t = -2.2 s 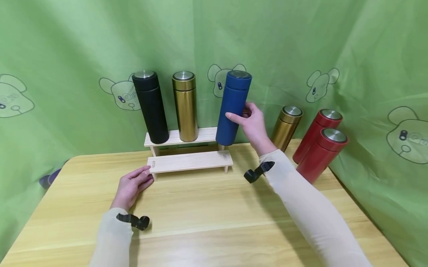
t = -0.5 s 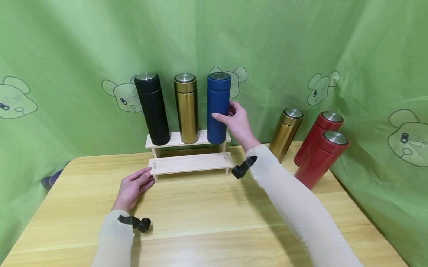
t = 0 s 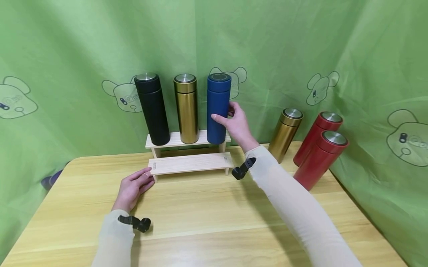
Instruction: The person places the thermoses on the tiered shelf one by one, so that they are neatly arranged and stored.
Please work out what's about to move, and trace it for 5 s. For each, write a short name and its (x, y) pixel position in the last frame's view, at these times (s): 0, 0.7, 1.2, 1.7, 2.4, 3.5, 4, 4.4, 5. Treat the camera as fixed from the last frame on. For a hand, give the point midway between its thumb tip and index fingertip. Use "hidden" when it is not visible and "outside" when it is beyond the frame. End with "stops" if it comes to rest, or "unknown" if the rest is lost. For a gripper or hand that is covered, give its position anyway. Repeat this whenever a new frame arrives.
right hand: (229, 109) (231, 110) (232, 111) (238, 116) (251, 131) (274, 161) (295, 174) (319, 177) (330, 168)

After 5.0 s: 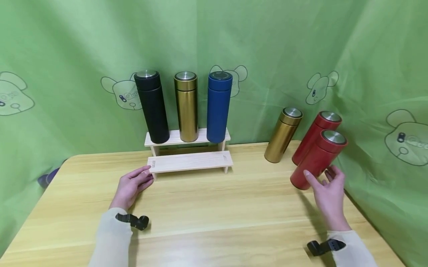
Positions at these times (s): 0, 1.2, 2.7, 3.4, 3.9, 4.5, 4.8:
red thermos: (319, 159) (317, 159) (300, 153) (282, 150) (272, 149) (254, 146) (247, 144)
right hand: (329, 167) (326, 159) (308, 152) (291, 150) (282, 149) (265, 146) (257, 145)

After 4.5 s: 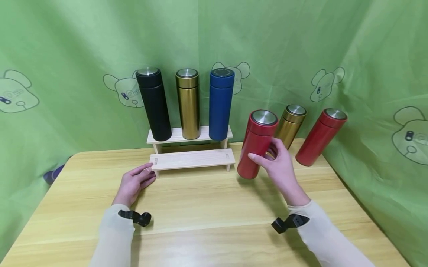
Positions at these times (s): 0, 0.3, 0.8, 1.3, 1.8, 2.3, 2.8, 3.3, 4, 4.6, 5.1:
red thermos: (256, 144) (249, 142) (238, 140) (217, 138) (207, 138) (201, 138) (191, 135) (176, 132) (163, 134) stops
right hand: (267, 144) (260, 143) (249, 141) (229, 139) (218, 138) (214, 137) (204, 134) (189, 131) (176, 132) stops

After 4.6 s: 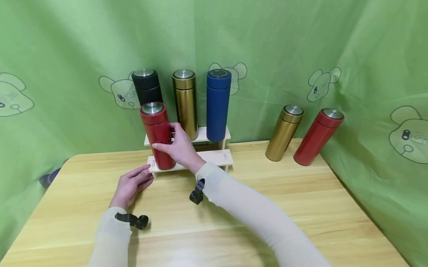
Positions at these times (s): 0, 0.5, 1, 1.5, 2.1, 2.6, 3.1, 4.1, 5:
right hand: (172, 134) (172, 135) (172, 136) (174, 138) (186, 146) (192, 150) (201, 153) (222, 153) (255, 150)

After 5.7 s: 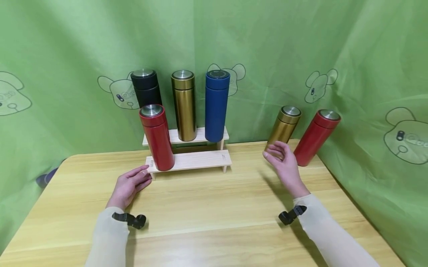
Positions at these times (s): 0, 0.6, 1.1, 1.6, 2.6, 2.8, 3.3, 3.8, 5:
gold thermos: (282, 132) (282, 132) (282, 132) (282, 132) (282, 134) (282, 134) (282, 135) (278, 136) (264, 140)
right hand: (279, 147) (294, 142) (297, 138) (296, 135) (292, 132) (292, 132) (294, 134) (291, 135) (276, 138)

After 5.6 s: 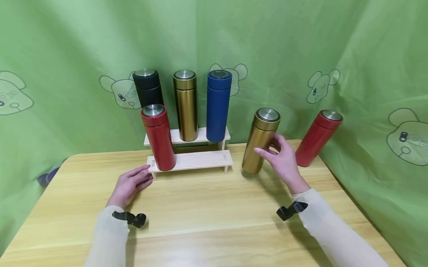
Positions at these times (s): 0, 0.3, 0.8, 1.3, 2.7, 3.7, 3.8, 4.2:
gold thermos: (259, 140) (256, 143) (249, 144) (237, 143) (206, 140) (192, 137) stops
right hand: (271, 140) (267, 143) (260, 144) (250, 144) (220, 140) (205, 135) stops

